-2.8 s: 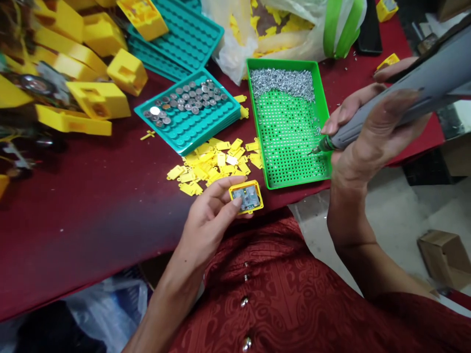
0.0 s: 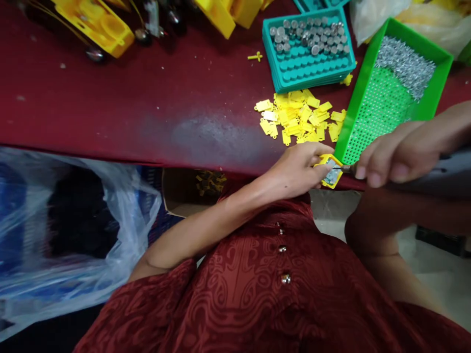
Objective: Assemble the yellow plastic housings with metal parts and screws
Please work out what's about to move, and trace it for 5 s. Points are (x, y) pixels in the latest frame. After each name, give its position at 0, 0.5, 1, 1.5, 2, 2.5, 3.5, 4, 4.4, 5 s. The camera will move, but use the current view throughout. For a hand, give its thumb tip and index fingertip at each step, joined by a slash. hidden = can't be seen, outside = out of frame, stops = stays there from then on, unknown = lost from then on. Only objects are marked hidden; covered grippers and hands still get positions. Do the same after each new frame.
yellow plastic housing: (330, 171) (292, 142) (224, 111) (222, 113) (234, 113) (242, 123) (244, 118) (240, 103) (247, 108) (259, 113)
silver button battery: hidden hidden hidden hidden (261, 82) (243, 104) hidden hidden hidden hidden
silver button battery: hidden hidden hidden hidden hidden hidden hidden (335, 54) (319, 57) (260, 110)
left hand: (329, 168)/(342, 167) (322, 159)/(305, 133) (223, 88)/(232, 91) (229, 107)/(231, 92) (241, 119)/(236, 93) (255, 129)/(247, 102) (250, 107)/(245, 99) (248, 88)/(241, 89) (246, 109)/(246, 92) (264, 119)/(258, 101)

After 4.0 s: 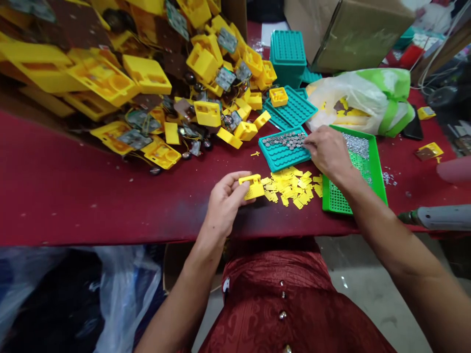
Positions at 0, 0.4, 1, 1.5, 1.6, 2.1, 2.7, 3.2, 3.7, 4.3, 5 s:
yellow plastic housing: (252, 186) (256, 187) (264, 189) (265, 188) (266, 188) (270, 191) (270, 197) (276, 206) (254, 196) (255, 197) (260, 193)
silver button battery: (305, 143) (296, 152) (265, 189) (266, 189) (267, 189) (267, 188) hidden hidden hidden hidden hidden
left hand: (257, 180)/(250, 176) (255, 189)/(253, 176) (268, 193)/(262, 181) (267, 194)/(261, 177) (270, 194)/(263, 179) (273, 196)/(265, 179) (278, 194)/(269, 185) (283, 199)/(276, 191) (258, 195)/(251, 184) (261, 195)/(255, 184) (266, 193)/(259, 182)
right hand: (303, 146)/(303, 147) (293, 154)/(292, 156) (269, 188)/(269, 193) (270, 190)/(271, 193) (269, 190)/(270, 193) (264, 190)/(276, 181) (293, 197)/(290, 190) (285, 194)/(284, 200) (289, 161)/(285, 163) (285, 191)/(283, 193) (288, 181)/(282, 183)

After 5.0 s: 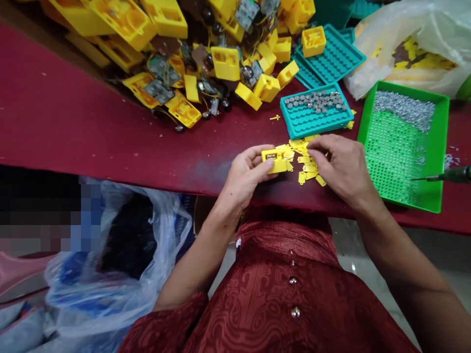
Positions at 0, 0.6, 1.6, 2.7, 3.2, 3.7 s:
yellow plastic housing: (274, 160) (266, 158) (280, 160) (281, 170) (302, 178) (323, 178)
small flat yellow battery cover: (309, 147) (290, 152) (288, 158) (281, 165) (302, 175) (322, 175)
left hand: (280, 159)/(275, 149) (272, 159)/(270, 148) (282, 167)/(276, 146) (285, 169)/(283, 160) (312, 183)/(310, 168) (339, 185)/(321, 167)
right hand: (308, 151)/(301, 152) (291, 152)/(288, 154) (290, 160)/(288, 161) (284, 161)/(282, 158) (306, 177)/(307, 168) unknown

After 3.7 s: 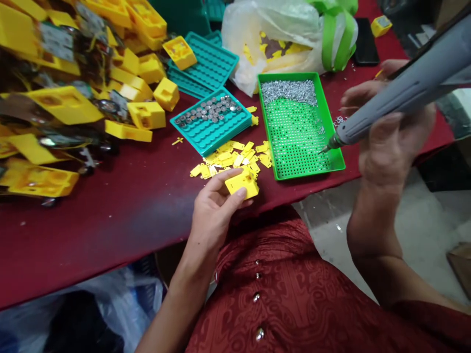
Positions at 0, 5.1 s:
yellow plastic housing: (242, 184) (226, 204)
small flat yellow battery cover: (240, 181) (222, 200)
left hand: (254, 186)/(240, 172) (225, 197)/(224, 187)

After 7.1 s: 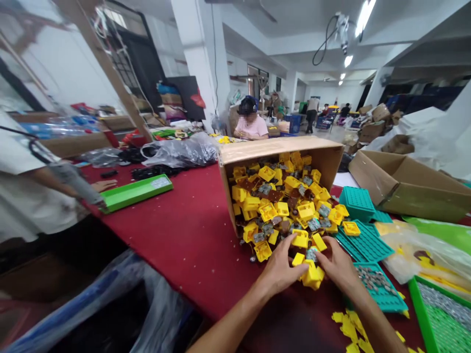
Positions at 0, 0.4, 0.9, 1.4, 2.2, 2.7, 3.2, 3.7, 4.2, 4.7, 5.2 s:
bunch of yellow housings and wired circuit boards: (309, 261) (305, 253) (316, 267) stops
yellow plastic housing: hidden hidden (356, 277) (350, 322) (293, 310) (301, 333) (298, 350) (323, 350) (323, 340) (342, 350) outside
small circuit board with wired round buzzer: hidden hidden hidden (341, 309) (315, 299) (337, 340) (331, 347) outside (360, 343) (372, 344) (353, 350)
left hand: (309, 270)/(298, 236) (287, 264)/(286, 234) (278, 260)/(284, 244) (355, 322)/(342, 314) (309, 324)/(297, 289) (311, 349)/(308, 307) (319, 327)/(308, 346) (330, 318)/(331, 331) (323, 305)/(339, 352) (353, 349)/(348, 344) outside/(330, 338)
right hand: (317, 252)/(318, 242) (314, 250)/(322, 256) (340, 279)/(346, 285) (330, 333)/(336, 318) (324, 299)/(323, 295) (349, 344)/(348, 333) (341, 336)/(331, 330) (364, 331)/(352, 315) (365, 309)/(352, 302) (388, 336)/(375, 320) (373, 348)/(360, 330)

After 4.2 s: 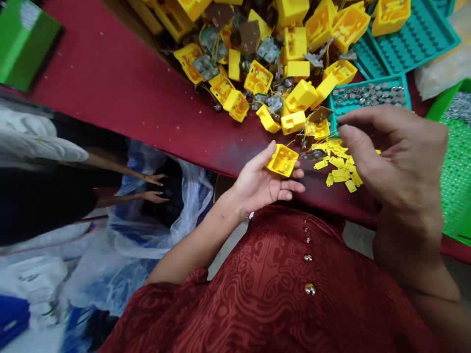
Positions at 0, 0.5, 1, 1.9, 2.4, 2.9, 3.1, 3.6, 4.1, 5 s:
yellow plastic housing: (283, 161) (302, 166) (290, 170) (284, 166) (286, 165) (270, 170) (271, 165) (272, 168) (290, 168) (311, 181)
small circuit board with wired round buzzer: (313, 154) (330, 153) (304, 162) (309, 160) (314, 156) (285, 164) (288, 163) (289, 162) (305, 158) (336, 171)
left hand: (287, 132)/(299, 167) (310, 163)/(312, 162) (297, 177)/(291, 159) (302, 179)/(282, 158) (304, 167)/(292, 158) (290, 178)/(272, 163) (292, 172)/(275, 159) (285, 159)/(281, 163) (287, 158)/(300, 163) (310, 171)/(315, 170)
right hand: (342, 127)/(329, 124) (360, 150)/(352, 139) (335, 161)/(328, 151) (336, 157)/(326, 147) (336, 143)/(329, 155) (302, 167)/(312, 169) (315, 168)/(311, 169) (308, 170)/(308, 176) (332, 174)/(328, 175) (329, 179)/(318, 177)

